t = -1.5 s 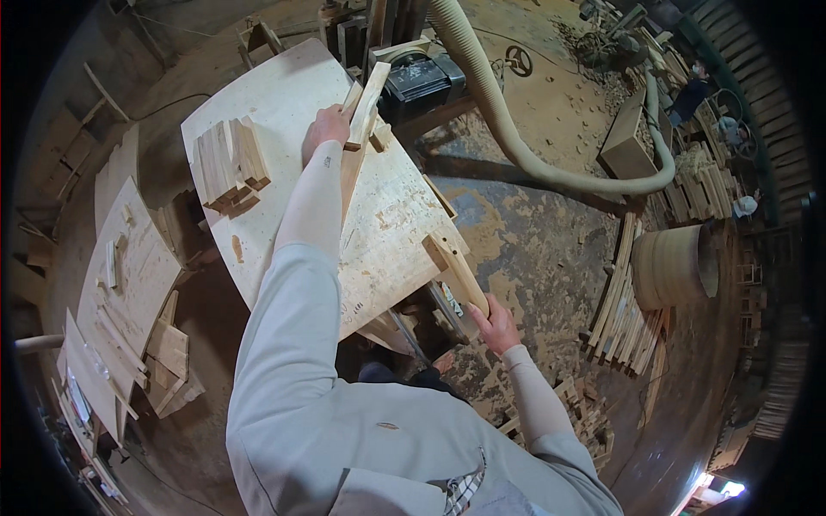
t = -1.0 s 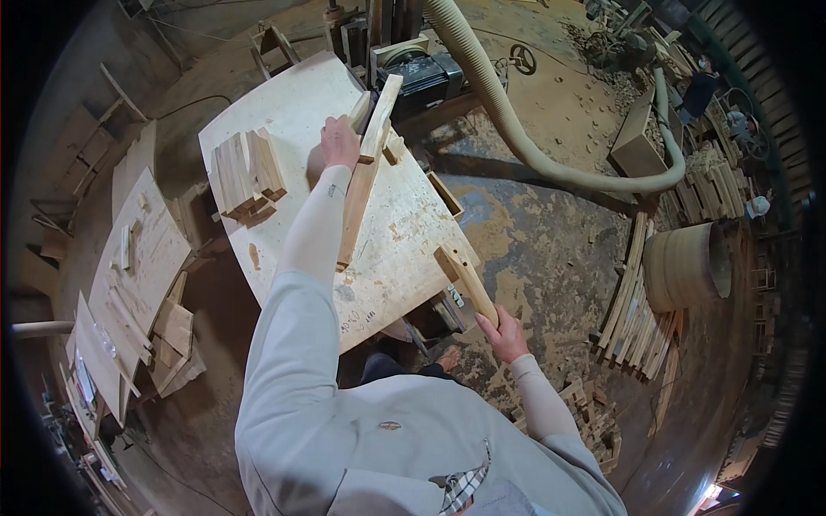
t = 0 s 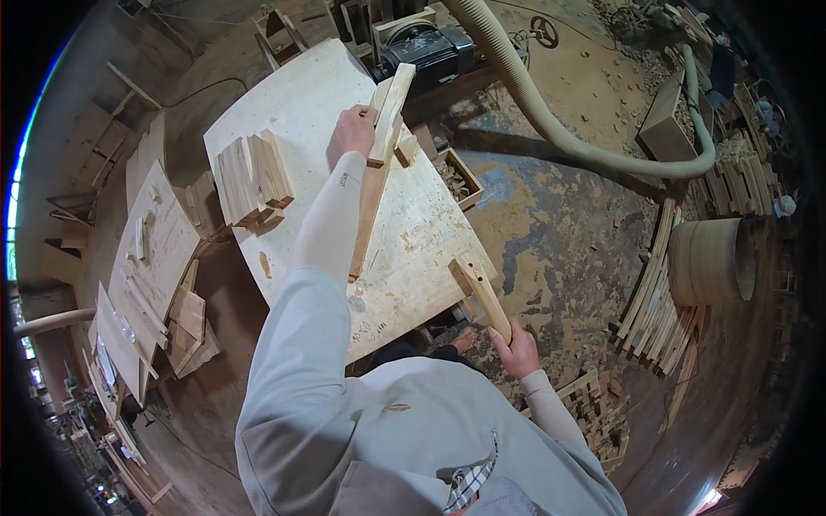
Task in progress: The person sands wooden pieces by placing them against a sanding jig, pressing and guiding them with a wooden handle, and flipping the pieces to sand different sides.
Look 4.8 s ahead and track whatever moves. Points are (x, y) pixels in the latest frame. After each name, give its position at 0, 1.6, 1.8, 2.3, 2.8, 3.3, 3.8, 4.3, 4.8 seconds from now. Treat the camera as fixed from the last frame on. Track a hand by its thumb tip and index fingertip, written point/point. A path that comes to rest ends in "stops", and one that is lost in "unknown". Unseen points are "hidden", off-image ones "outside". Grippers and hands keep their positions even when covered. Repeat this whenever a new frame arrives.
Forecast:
short light wooden slat: (378, 102) (356, 99) (369, 112) (371, 100) (372, 93) (370, 87) (369, 89) (381, 142) (396, 147)
left hand: (370, 110)/(365, 111) (352, 103)/(347, 99) (359, 112)/(354, 108) (366, 106)/(362, 108) (369, 97)/(365, 102) (363, 87)/(364, 89) (370, 90)/(364, 91) (382, 127)/(381, 122) (377, 154)/(382, 157)
right hand: (491, 332)/(500, 324) (490, 327)/(499, 319) (492, 329)/(502, 324) (481, 319)/(495, 313) (481, 317)/(493, 310) (481, 306)/(493, 302) (483, 308)/(497, 308) (468, 252)/(480, 226) (400, 166)/(401, 144)

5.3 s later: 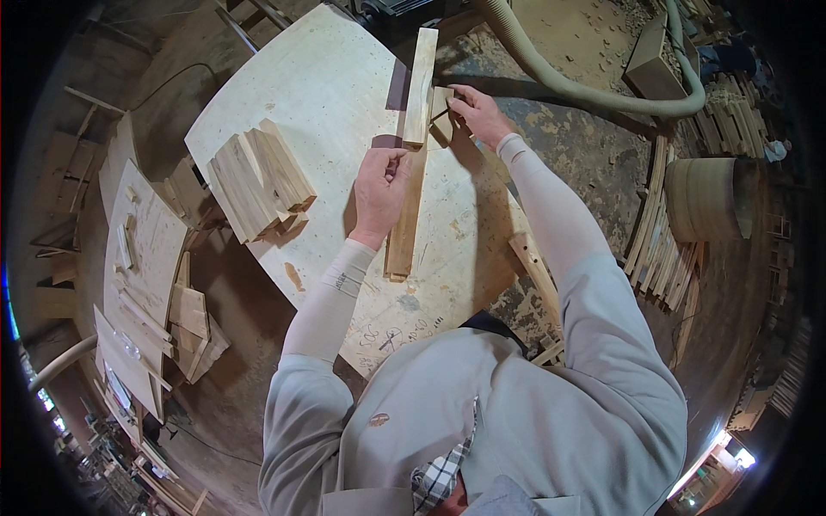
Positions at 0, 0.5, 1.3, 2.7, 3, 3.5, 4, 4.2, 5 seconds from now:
sliding plywood jig table with wooden handle: (357, 191) (357, 191) (374, 193) (366, 187) (374, 186) (371, 189) stops
short light wooden slat: (441, 101) (465, 111) (442, 99) (434, 95) (444, 103) hidden hidden hidden hidden
short light wooden slat: hidden hidden hidden hidden hidden hidden (297, 144) (293, 144) (400, 95)
left hand: (409, 160)/(406, 152) (458, 144)/(440, 107) (450, 138)/(427, 108) (446, 120)/(426, 91) (456, 129)/(432, 96) (403, 123)/(373, 93) (369, 146)/(349, 125) (335, 146)/(321, 126) (394, 103)/(386, 83)
right hand: (450, 100)/(450, 89) (466, 119)/(479, 100) (552, 312)/(556, 293) (541, 285)/(544, 272) (545, 288)/(549, 281) (551, 295)/(555, 286) (554, 295)/(556, 287) (554, 297)/(556, 288) (553, 299)/(557, 294)

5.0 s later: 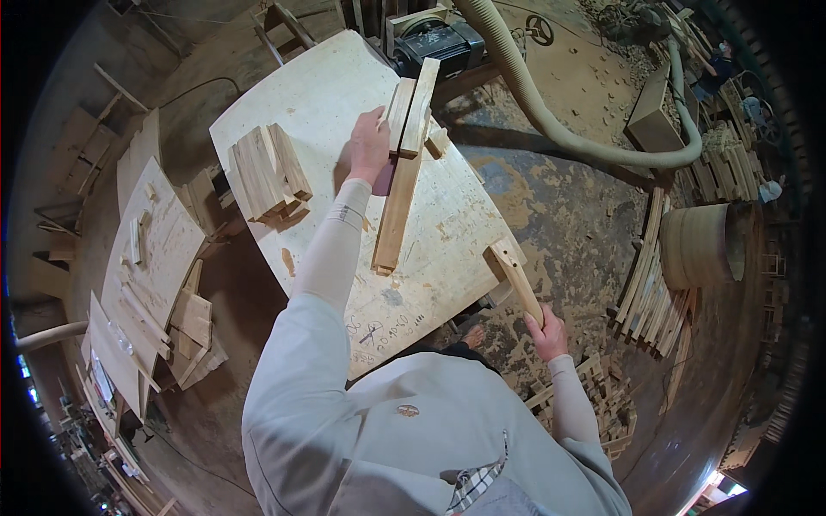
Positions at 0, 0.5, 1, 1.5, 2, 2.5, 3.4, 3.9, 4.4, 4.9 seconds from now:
sliding plywood jig table with wooden handle: (365, 204) (371, 205) (371, 200) (373, 197) (377, 195) (373, 191) (376, 200) (372, 194) (356, 173) (362, 162)
short light wooden slat: (399, 115) (394, 112) (395, 113) (397, 104) (390, 105) (387, 107) (396, 112) (400, 99) (381, 82) (374, 85)
left hand: (394, 123)/(390, 106) (389, 128)/(378, 120) (387, 129)/(377, 121) (389, 119)/(379, 111) (384, 120)/(374, 111) (383, 125)/(371, 116) (387, 129)/(378, 129) (391, 111)/(381, 111) (381, 88)/(372, 89) (375, 92)/(368, 90)
right hand: (529, 315)/(535, 312) (523, 315)/(530, 312) (518, 317)/(526, 312) (515, 307)/(523, 302) (516, 308)/(523, 302) (517, 312)/(524, 307) (519, 319)/(528, 317) (518, 316)/(526, 313) (505, 286)/(515, 282) (503, 286)/(511, 282)

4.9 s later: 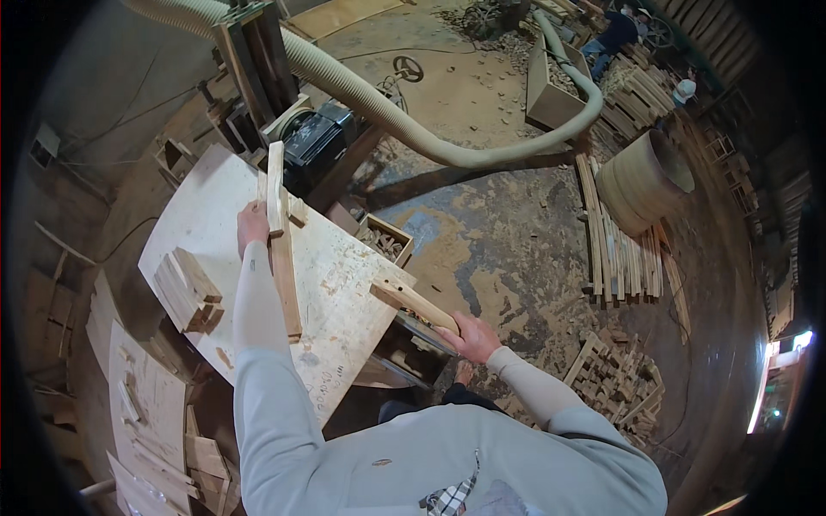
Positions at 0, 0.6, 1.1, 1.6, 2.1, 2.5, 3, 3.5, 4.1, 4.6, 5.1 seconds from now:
sliding plywood jig table with wooden handle: (271, 275) (290, 284) (279, 289) (280, 286) (280, 281) (280, 285) (281, 289) (281, 285) (283, 283) (284, 281) (279, 291)
short light wooden slat: (261, 195) (282, 201) (275, 193) (272, 185) (269, 185) (272, 188) (274, 198) (278, 183) (274, 177) (276, 181) (268, 208)
left hand: (264, 201)/(259, 200) (273, 217)/(267, 209) (277, 203)/(272, 205) (273, 195)/(267, 198) (271, 191)/(266, 194) (275, 195)/(268, 193) (272, 206)/(267, 207) (276, 193)/(275, 198) (271, 185)/(270, 190) (277, 186)/(274, 186) (268, 216)/(263, 213)
right hand: (441, 331)/(449, 322) (456, 339)/(467, 332) (454, 342)/(466, 335) (453, 340)/(461, 330) (450, 333)/(461, 327) (453, 334)/(462, 327) (456, 339)/(466, 331) (456, 343)/(467, 335) (453, 335)/(461, 328) (457, 334)/(466, 328) (457, 337)/(470, 333)

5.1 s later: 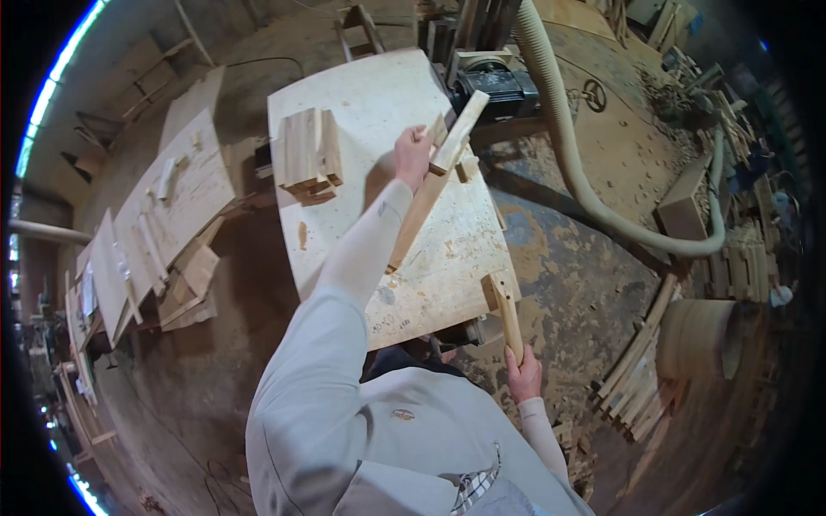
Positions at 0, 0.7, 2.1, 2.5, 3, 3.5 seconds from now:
short light wooden slat: (435, 130) (392, 191) (473, 259) (499, 170) (480, 156) (477, 159)
left hand: (431, 137)/(426, 130) (392, 199)/(384, 194) (463, 252)/(468, 249) (439, 238)/(435, 220) (438, 243)/(437, 228) (441, 237)/(438, 220)
right hand: (507, 350)/(516, 354) (506, 354)/(515, 357) (475, 275)/(481, 250) (493, 173)/(499, 164) (477, 156)/(479, 152) (487, 165)/(507, 161)

